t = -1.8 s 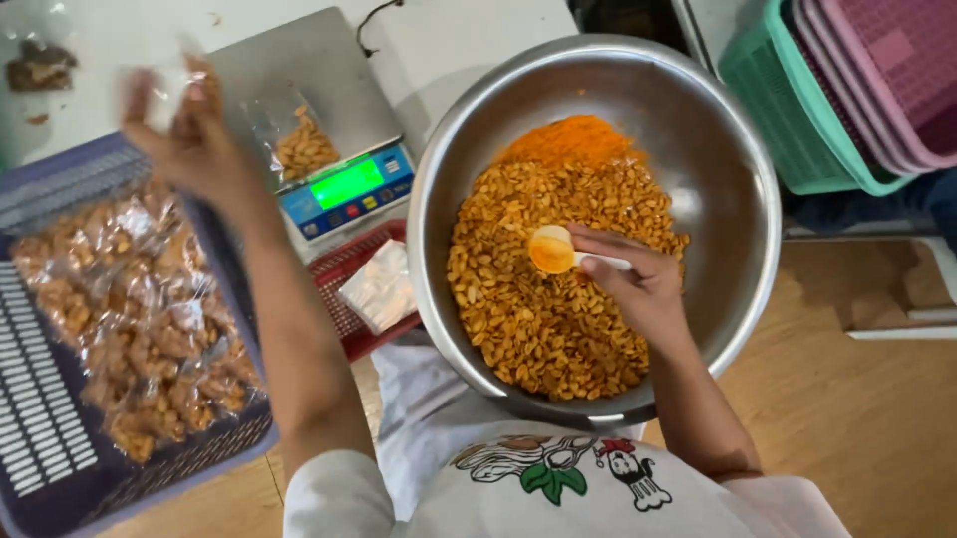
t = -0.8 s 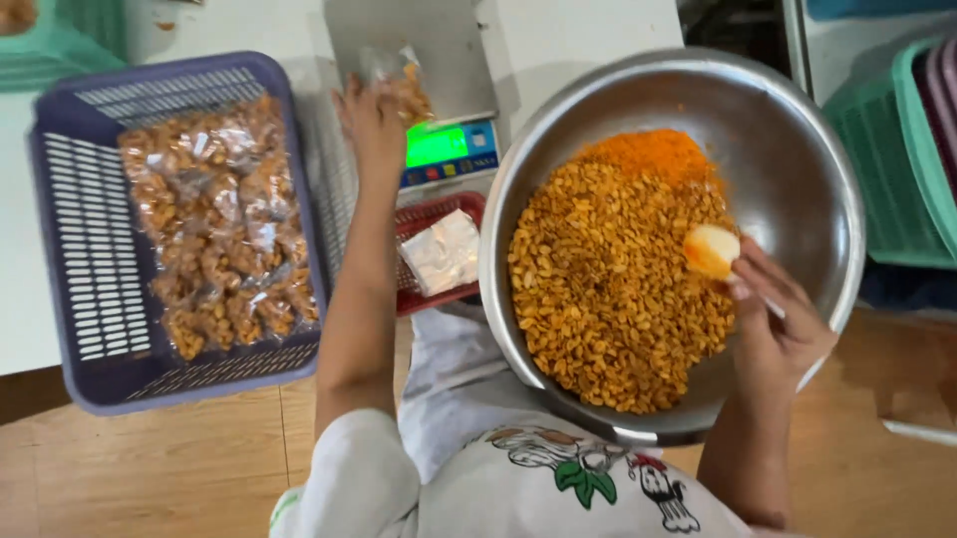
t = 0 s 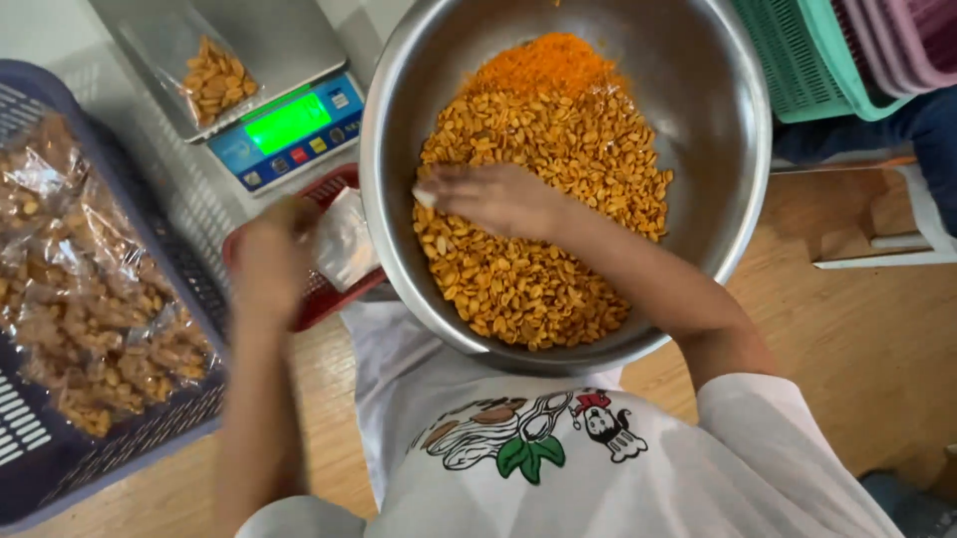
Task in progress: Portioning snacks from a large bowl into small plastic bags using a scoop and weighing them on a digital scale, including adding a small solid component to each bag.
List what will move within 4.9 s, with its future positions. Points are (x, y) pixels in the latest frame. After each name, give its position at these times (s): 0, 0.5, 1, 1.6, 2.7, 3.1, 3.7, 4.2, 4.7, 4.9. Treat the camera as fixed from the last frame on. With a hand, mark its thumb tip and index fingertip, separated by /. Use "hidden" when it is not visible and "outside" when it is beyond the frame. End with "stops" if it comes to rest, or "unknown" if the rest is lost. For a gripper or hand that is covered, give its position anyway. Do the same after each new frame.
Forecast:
small white plastic scoop: (428, 196) (532, 261) (541, 226) (631, 168) (472, 220) (532, 224) (546, 209) (508, 208) (565, 195) (585, 184)
small clear snack bag: (212, 78) (212, 78) (212, 78) (212, 78) (463, 265) (486, 289) (204, 88) (204, 88) (147, 51) outside
small clear snack bag: hidden (308, 225) (479, 278) (459, 195) (181, 67) (181, 67) (138, 37) (481, 255) (222, 80) (222, 80)
left hand: (312, 225)/(289, 205) (301, 239)/(280, 231) (478, 287)/(468, 258) (421, 185)/(428, 170) (471, 290)/(463, 215) (486, 257)/(502, 230) (93, 79)/(89, 74) (495, 276)/(499, 224) (108, 39)/(93, 44) outside
right hand: (456, 202)/(434, 201) (546, 252)/(538, 244) (568, 221)/(561, 203) (643, 212)/(648, 195) (516, 238)/(493, 226) (565, 228)/(560, 215) (583, 229)/(580, 212) (546, 236)/(535, 223) (591, 215)/(586, 196) (612, 205)/(603, 189)

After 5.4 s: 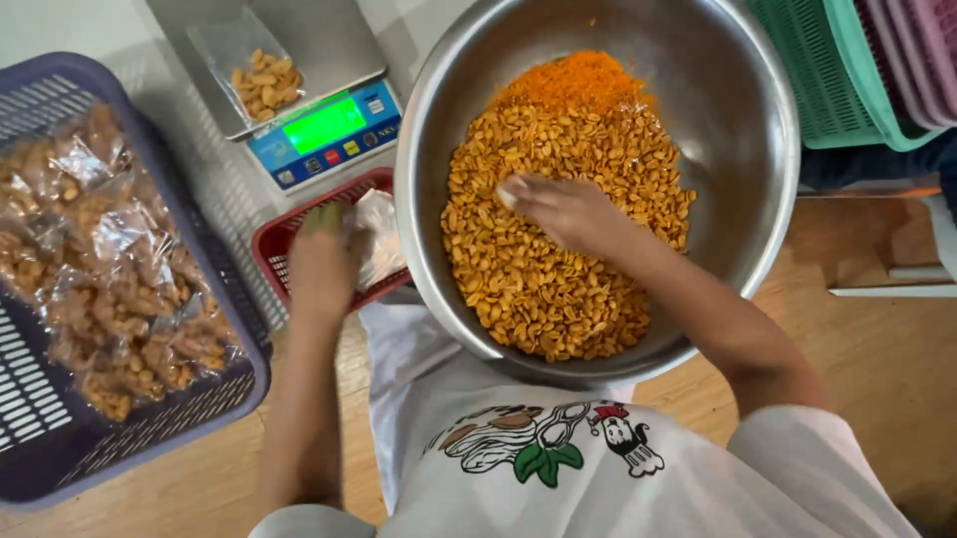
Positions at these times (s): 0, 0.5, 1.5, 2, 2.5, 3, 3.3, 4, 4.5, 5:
small white plastic scoop: (510, 194) (534, 279) (643, 193) (681, 195) (541, 179) (552, 273) (546, 258) (514, 244) (583, 220) (536, 234)
small clear snack bag: (259, 78) (259, 78) (259, 78) (137, 50) hidden hidden hidden hidden hidden hidden
small clear snack bag: hidden (323, 220) (530, 278) (258, 78) (258, 78) (258, 78) (258, 78) (258, 78) (223, 61) (368, 221)
small clear snack bag: hidden hidden hidden hidden hidden hidden (321, 252) (484, 256) (257, 74) (245, 58)
left hand: (359, 231)/(347, 212) (316, 239)/(294, 222) (524, 249)/(535, 229) (80, 44)/(59, 40) (103, 174)/(48, 164) (344, 235)/(329, 228) (321, 253)/(294, 228) (509, 275)/(510, 226) (199, 56)/(177, 35) (354, 226)/(380, 196)
right hand: (527, 209)/(510, 207) (554, 267)/(548, 259) (653, 239)/(654, 233) (694, 233)/(705, 216) (575, 211)/(564, 205) (563, 277)/(550, 268) (564, 251)/(559, 240) (555, 286)/(540, 281) (611, 253)/(601, 232) (557, 247)/(548, 226)

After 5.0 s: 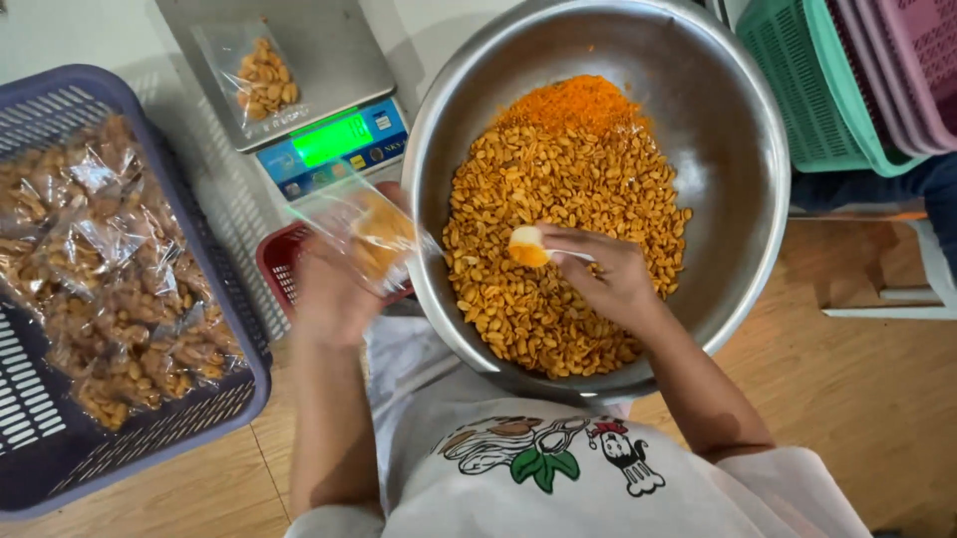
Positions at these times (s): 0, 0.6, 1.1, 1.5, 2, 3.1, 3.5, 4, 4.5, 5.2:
small white plastic scoop: (532, 247) (623, 191) (632, 203) (507, 167) (532, 282) (523, 251) (601, 198) (626, 205) (469, 203) (529, 280)
small clear snack bag: (371, 232) (361, 134) (260, 86) (260, 86) (260, 86) (260, 86) (260, 86) (42, 129) hidden hidden
small clear snack bag: (259, 78) (259, 78) outside hidden hidden hidden hidden hidden hidden hidden
small clear snack bag: hidden hidden hidden hidden (331, 232) (471, 321) (460, 226) (245, 99) stops
left hand: (357, 237)/(382, 208) (345, 124)/(306, 90) outside (324, 238)/(306, 224) (337, 251)/(318, 238) (490, 346)/(488, 304) (454, 206)/(467, 207) outside (204, 207)/(182, 193) (359, 267)/(354, 265)
right hand: (553, 259)/(544, 238) (641, 226)/(644, 205) (651, 226)/(648, 215) (519, 188)/(511, 183) (547, 282)/(543, 273) (553, 260)/(534, 246) (615, 236)/(613, 233) (647, 231)/(641, 227) (509, 228)/(493, 223) (550, 273)/(541, 262)

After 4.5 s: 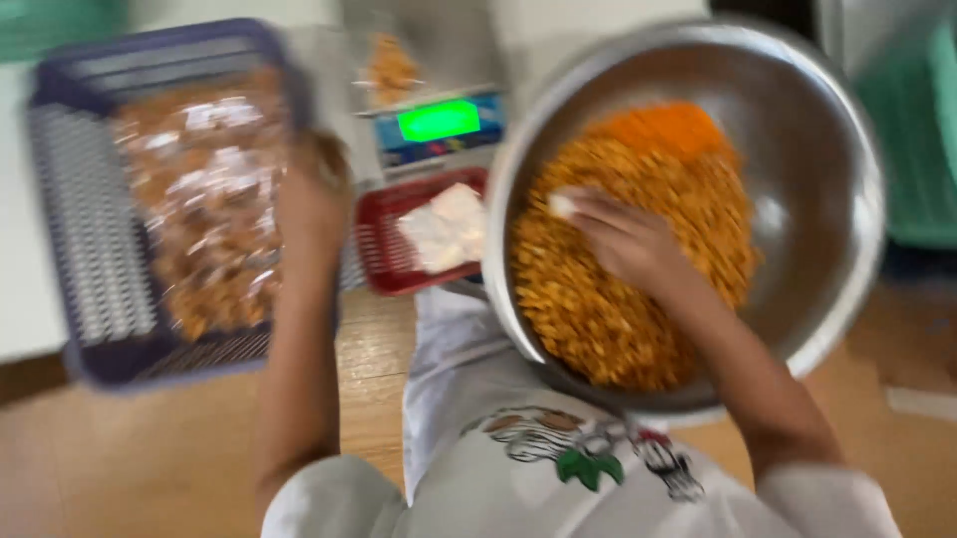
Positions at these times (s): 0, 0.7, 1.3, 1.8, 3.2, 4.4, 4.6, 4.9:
small white plastic scoop: (564, 203) (602, 289) (583, 262) (599, 274) (639, 246) (583, 210) (574, 234) (608, 300)
small clear snack bag: (387, 67) (387, 67) (387, 67) (387, 67) (586, 284) (396, 79) stops
small clear snack bag: hidden (452, 227) (554, 292) (548, 305) (423, 71) hidden hidden hidden
left hand: (333, 158)/(320, 143) (457, 238)/(455, 235) (562, 295)/(575, 241) (564, 334)/(560, 296) (587, 314)/(603, 245) (305, 165)/(303, 160) (445, 225)/(437, 202) (433, 219)/(426, 210)
right hand: (597, 234)/(583, 226) (625, 286)/(617, 274) (608, 292)/(589, 280) (631, 282)/(618, 261) (666, 275)/(656, 251) (604, 237)/(597, 224) (589, 251)/(571, 243) (624, 309)/(607, 299)

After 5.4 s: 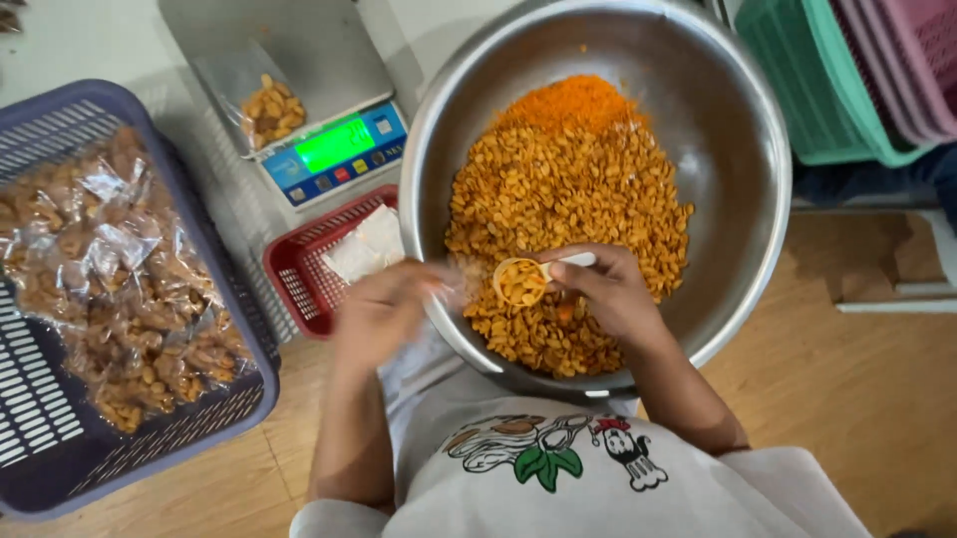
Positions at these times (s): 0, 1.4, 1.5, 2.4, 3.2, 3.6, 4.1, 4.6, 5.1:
small white plastic scoop: (525, 279) (596, 234) (605, 238) (554, 191) (557, 237) (569, 232) (551, 196) (556, 237) (595, 228)
small clear snack bag: (266, 108) (418, 196) (292, 117) (262, 97) (262, 97) (197, 19) (535, 291) (485, 240) (287, 104)
small clear snack bag: (453, 284) (206, 101) (206, 101) (529, 270) (313, 138) (282, 93) (282, 93) (282, 93) (52, 143)
left hand: (422, 280)/(429, 289) (392, 192)/(386, 195) (255, 112)/(203, 98) (535, 261)/(541, 231) (328, 148)/(351, 145) (177, 35)/(127, 10) (542, 270)/(556, 235) (450, 223)/(443, 193) (75, 154)/(58, 148)
right hand: (554, 266)/(547, 252) (627, 240)/(625, 223) (639, 250)/(635, 236) (581, 199)/(569, 182) (584, 235)/(572, 219) (601, 252)/(584, 239) (573, 206)/(567, 188) (580, 236)/(571, 221) (622, 232)/(619, 213)

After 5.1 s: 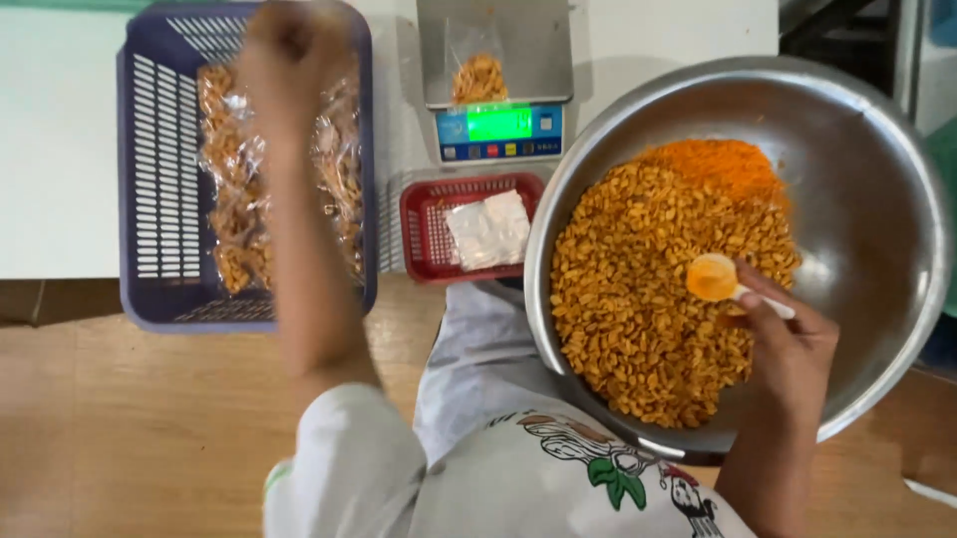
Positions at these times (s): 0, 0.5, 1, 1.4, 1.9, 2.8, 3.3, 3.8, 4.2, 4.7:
small white plastic scoop: (716, 278) (618, 224) (625, 326) (658, 296) (669, 223) (776, 286) (736, 271) (609, 253) (626, 332) (683, 291)
small clear snack bag: (477, 72) (477, 72) (477, 72) (477, 72) (477, 72) (464, 38) hidden hidden hidden hidden
small clear snack bag: hidden hidden (485, 199) (606, 327) (607, 276) (485, 66) stops
small clear snack bag: hidden hidden hidden hidden hidden hidden hidden hidden (478, 215) (613, 317)
left hand: (316, 52)/(310, 42) (475, 210)/(467, 193) (479, 219)/(468, 198) (604, 321)/(615, 316) (624, 299)/(633, 262) (458, 33)/(457, 25) (275, 145)/(257, 140) (486, 223)/(476, 201) (477, 218)/(469, 193) (619, 330)/(623, 306)
right hand: (743, 292)/(747, 274) (634, 250)/(620, 238) (649, 323)/(643, 315) (692, 303)/(687, 286) (676, 265)/(666, 256) (791, 318)/(803, 298) (744, 295)/(746, 286) (627, 273)/(614, 266) (649, 325)/(643, 316) (720, 309)/(714, 291)

